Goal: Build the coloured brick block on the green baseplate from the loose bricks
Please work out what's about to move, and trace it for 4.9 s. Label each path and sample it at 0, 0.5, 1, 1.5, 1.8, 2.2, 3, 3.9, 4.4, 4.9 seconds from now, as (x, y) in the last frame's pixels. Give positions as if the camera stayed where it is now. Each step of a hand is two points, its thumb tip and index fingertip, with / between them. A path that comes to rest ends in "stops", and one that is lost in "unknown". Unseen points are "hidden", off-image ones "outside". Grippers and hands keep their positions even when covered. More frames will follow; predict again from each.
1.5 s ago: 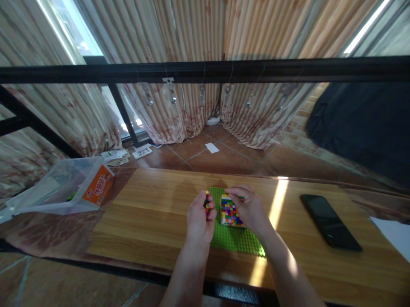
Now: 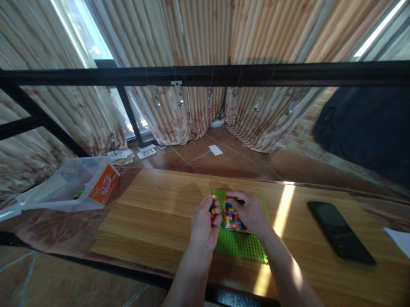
handful of small coloured bricks: (213, 210) (226, 217) (215, 209) (216, 211) (217, 211) (216, 212) (226, 218) (221, 215) (219, 213) (219, 213)
left hand: (211, 197)/(215, 199) (231, 199)/(230, 205) (215, 196)/(219, 197) (216, 194)/(219, 198) (218, 196)/(221, 198) (214, 196)/(221, 199) (227, 198)/(231, 206) unknown
right hand: (230, 197)/(225, 194) (230, 201)/(223, 201) (234, 197)/(231, 196) (231, 199)/(228, 197) (231, 198)/(227, 199) (236, 196)/(232, 191) (227, 209)/(223, 209) (235, 205)/(231, 204) (245, 199)/(238, 196) (235, 198)/(233, 197)

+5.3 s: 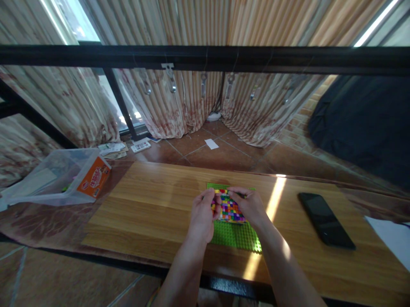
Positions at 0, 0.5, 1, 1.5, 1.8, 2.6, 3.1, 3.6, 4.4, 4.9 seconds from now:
handful of small coloured bricks: (214, 206) (216, 206) (223, 211) (212, 206) (212, 206) (211, 206) (211, 207) (213, 207) (221, 210) (213, 206)
small yellow brick: (217, 192) (219, 192) (226, 194) (241, 191) hidden hidden hidden hidden hidden hidden
small pink brick: hidden hidden hidden (214, 193) (214, 193) (213, 192) hidden hidden (223, 195) (243, 190)
left hand: (218, 188)/(220, 197) (221, 190)/(222, 199) (228, 191)/(227, 204) (214, 191)/(220, 195) (212, 191)/(218, 195) (213, 190)/(218, 195) (214, 190)/(218, 194) (215, 191)/(220, 195) (225, 192)/(227, 203) (214, 189)/(225, 194)
right hand: (228, 191)/(226, 191) (233, 190)/(230, 184) (228, 198)/(223, 198) (243, 189)/(243, 185) (243, 189)/(237, 184) (234, 190)/(227, 192) (234, 191)/(227, 187) (234, 192)/(226, 187) (226, 196)/(221, 198) (244, 190)/(242, 189)

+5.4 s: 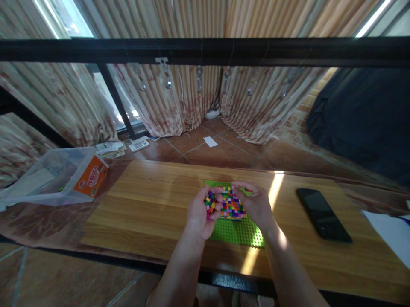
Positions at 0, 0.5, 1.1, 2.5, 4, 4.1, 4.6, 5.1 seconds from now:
handful of small coloured bricks: (210, 204) (209, 203) (210, 203) (221, 209) (214, 208) stops
left hand: (209, 187)/(220, 191) (208, 187)/(219, 190) (209, 188)/(219, 191) (229, 193)/(228, 201) (219, 192)/(221, 198) stops
right hand: (235, 188)/(232, 184) (233, 188)/(230, 184) (232, 187)/(230, 178) (231, 192)/(228, 191) (245, 188)/(244, 184) (243, 188)/(239, 186) (235, 189)/(233, 182) (233, 191)/(234, 184)

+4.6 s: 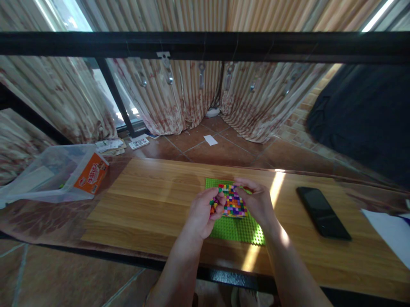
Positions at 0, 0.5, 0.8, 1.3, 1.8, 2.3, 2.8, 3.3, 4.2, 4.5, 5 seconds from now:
handful of small coloured bricks: (214, 205) (215, 205) (217, 206) (221, 206) (217, 204) (217, 204) (216, 204) (217, 204) (221, 206) (221, 211) (223, 208)
small teal brick: (220, 190) (221, 190) (223, 190) (227, 192) (243, 186) hidden hidden hidden hidden hidden hidden
left hand: (220, 189)/(221, 196) (221, 190)/(223, 196) (224, 190)/(226, 197) (229, 190)/(227, 200) (224, 188)/(228, 193) (223, 187)/(227, 192) (223, 187)/(226, 193) (223, 187)/(226, 193) (220, 181)/(231, 197) (214, 180)/(228, 199) (231, 190)/(234, 196)
right hand: (235, 187)/(234, 180) (234, 189)/(235, 182) (235, 189)/(235, 179) (228, 193)/(223, 191) (246, 187)/(238, 183) (241, 187)/(233, 187) (238, 185)/(234, 187) (234, 188)/(234, 187) (235, 188)/(230, 184) (220, 200)/(214, 197) (243, 184)/(239, 184)

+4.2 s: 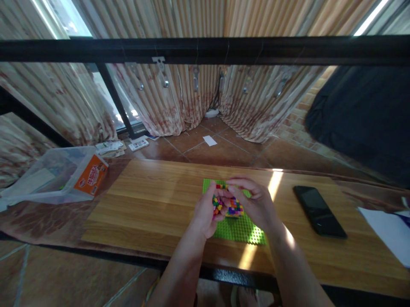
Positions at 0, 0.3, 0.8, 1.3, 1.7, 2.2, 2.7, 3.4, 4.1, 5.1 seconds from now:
handful of small coloured bricks: (217, 206) (218, 210) (219, 207) (216, 205) (215, 205) (215, 205) (215, 204) (208, 197) stops
left hand: (216, 180)/(227, 197) (211, 180)/(224, 198) (227, 189)/(230, 196) (224, 188)/(227, 193) (223, 189)/(226, 193) (222, 188)/(226, 194) (221, 186)/(226, 192) (202, 182)/(211, 179) (199, 183)/(208, 178) (203, 182)/(208, 181)
right hand: (231, 188)/(226, 184) (217, 199)/(211, 197) (239, 183)/(236, 183) (238, 184)/(236, 185) (238, 186)/(235, 185) (236, 187)/(235, 186) (236, 186)/(234, 186) (212, 212)/(207, 210) (211, 212)/(208, 214) (238, 187)/(234, 185)

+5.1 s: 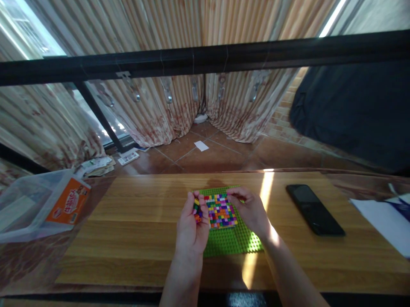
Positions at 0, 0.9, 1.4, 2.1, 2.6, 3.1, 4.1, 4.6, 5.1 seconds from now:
handful of small coloured bricks: (197, 211) (198, 211) (198, 212) (203, 212) (215, 219) (208, 217) (196, 211) (196, 211) (200, 214)
small yellow brick: (197, 202) (199, 203) (198, 204) (204, 201) (217, 205) (228, 199) hidden hidden hidden
left hand: (192, 196)/(196, 194) (197, 200)/(199, 193) (197, 201)/(200, 196) (200, 197)/(209, 197) (217, 198)/(219, 214) (212, 197)/(218, 207) (196, 194)/(203, 201) (198, 195)/(204, 202) (198, 194)/(209, 203)
right hand: (229, 196)/(226, 193) (228, 195)/(224, 195) (228, 196)/(223, 196) (229, 196)/(222, 190) (218, 208)/(212, 206) (230, 199)/(230, 195) (225, 199)/(226, 197) (224, 199)/(224, 194) (227, 195)/(226, 190)

